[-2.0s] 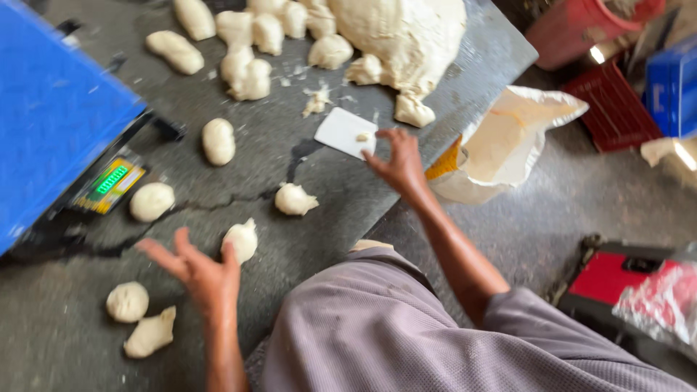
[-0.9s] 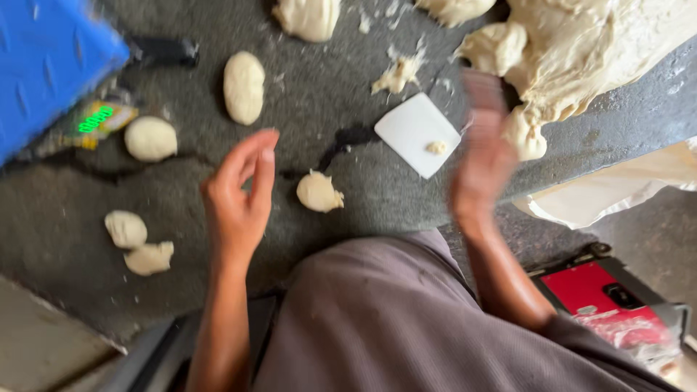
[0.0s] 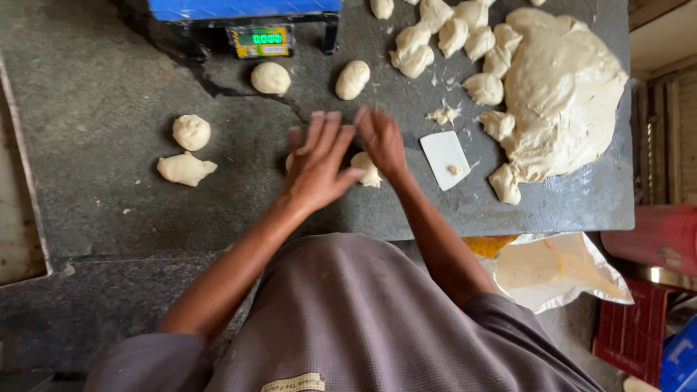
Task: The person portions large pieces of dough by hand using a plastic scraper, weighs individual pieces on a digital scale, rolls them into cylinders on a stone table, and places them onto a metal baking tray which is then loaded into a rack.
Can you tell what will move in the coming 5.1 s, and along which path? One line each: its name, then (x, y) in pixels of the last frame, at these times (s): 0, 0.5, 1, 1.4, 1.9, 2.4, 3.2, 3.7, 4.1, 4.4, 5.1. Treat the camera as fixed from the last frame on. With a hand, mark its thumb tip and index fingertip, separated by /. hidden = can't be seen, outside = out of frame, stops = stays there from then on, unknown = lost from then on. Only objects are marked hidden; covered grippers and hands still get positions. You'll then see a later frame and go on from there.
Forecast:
small dough piece: (296, 164) (318, 173) (199, 209) (208, 206) (228, 183) (239, 171) (278, 154) (271, 181) (278, 185) (289, 199) (320, 201)
small dough piece: (366, 169) (361, 166) (406, 212) (420, 180) (403, 167) (398, 171) (390, 182) (385, 189) (371, 198) (353, 208) (344, 211)
left hand: (359, 172)/(345, 132) (323, 175)/(327, 153) (199, 206)/(185, 206) (210, 201)/(202, 200) (244, 173)/(235, 174) (247, 152)/(237, 157) (288, 144)/(283, 145) (282, 169)/(277, 169) (285, 172)/(280, 172) (303, 181)/(287, 164) (324, 205)/(325, 193)
right hand: (353, 130)/(362, 100) (354, 173)/(355, 149) (391, 224)/(399, 206) (406, 172)/(413, 172) (392, 157)/(396, 158) (390, 164)/(391, 165) (361, 162)/(363, 156) (369, 178)/(371, 173) (359, 189)/(362, 188) (335, 199)/(345, 178) (330, 207)/(328, 197)

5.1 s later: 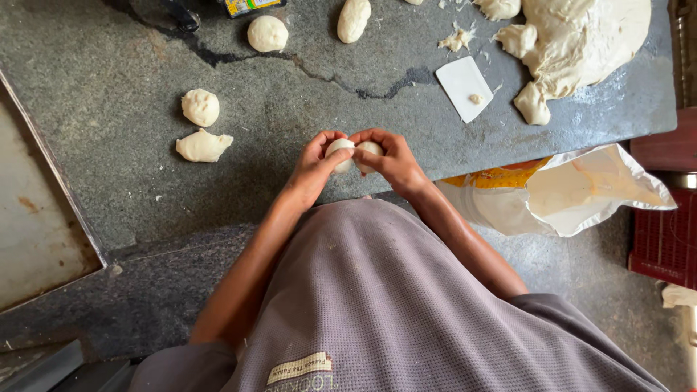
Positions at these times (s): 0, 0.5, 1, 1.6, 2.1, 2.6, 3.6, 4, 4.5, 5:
small dough piece: (340, 154) (333, 147) (275, 166) (316, 130) (313, 142) (303, 165) (290, 106) (296, 98) (290, 143) (296, 124)
small dough piece: (368, 156) (362, 161) (429, 151) hidden hidden hidden (365, 108) (387, 107) (390, 141) (388, 125)
left hand: (348, 152)/(346, 141) (343, 144)/(339, 134) (296, 159)/(274, 153) (324, 120)/(319, 124) (325, 130)/(320, 131) (315, 155)/(309, 155) (331, 85)/(314, 50) (342, 84)/(334, 49) (322, 161)/(317, 130) (322, 129)/(317, 98)
right hand: (354, 152)/(351, 143) (351, 150)/(350, 150) (410, 143)/(435, 132) (367, 130)/(370, 123) (360, 128)/(367, 124) (369, 146)/(374, 140) (334, 73)/(346, 35) (345, 96)/(356, 60) (360, 151)/(368, 115) (365, 126)/(367, 96)

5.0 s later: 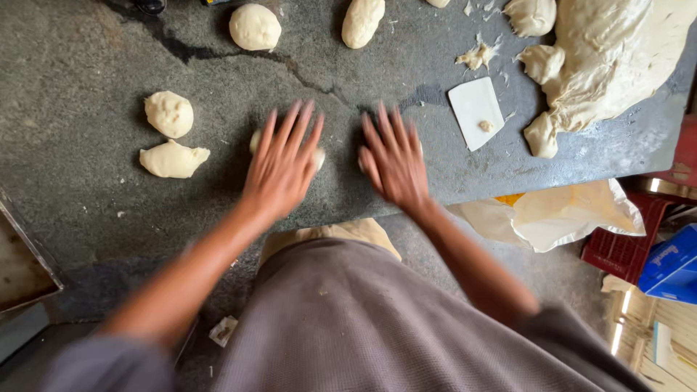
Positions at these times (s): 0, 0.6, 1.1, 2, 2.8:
small dough piece: (286, 149) (292, 129) (304, 85) (305, 82) (83, 242)
small dough piece: (390, 156) (385, 138) (384, 94) (382, 86) (335, 120)
left hand: (316, 158)/(312, 120) (328, 118)/(323, 77) (347, 36)/outside (345, 43)/(336, 4) (102, 236)/(66, 219)
right hand: (364, 154)/(369, 118) (352, 115)/(360, 77) (358, 26)/outside (385, 17)/outside (328, 129)/(319, 103)

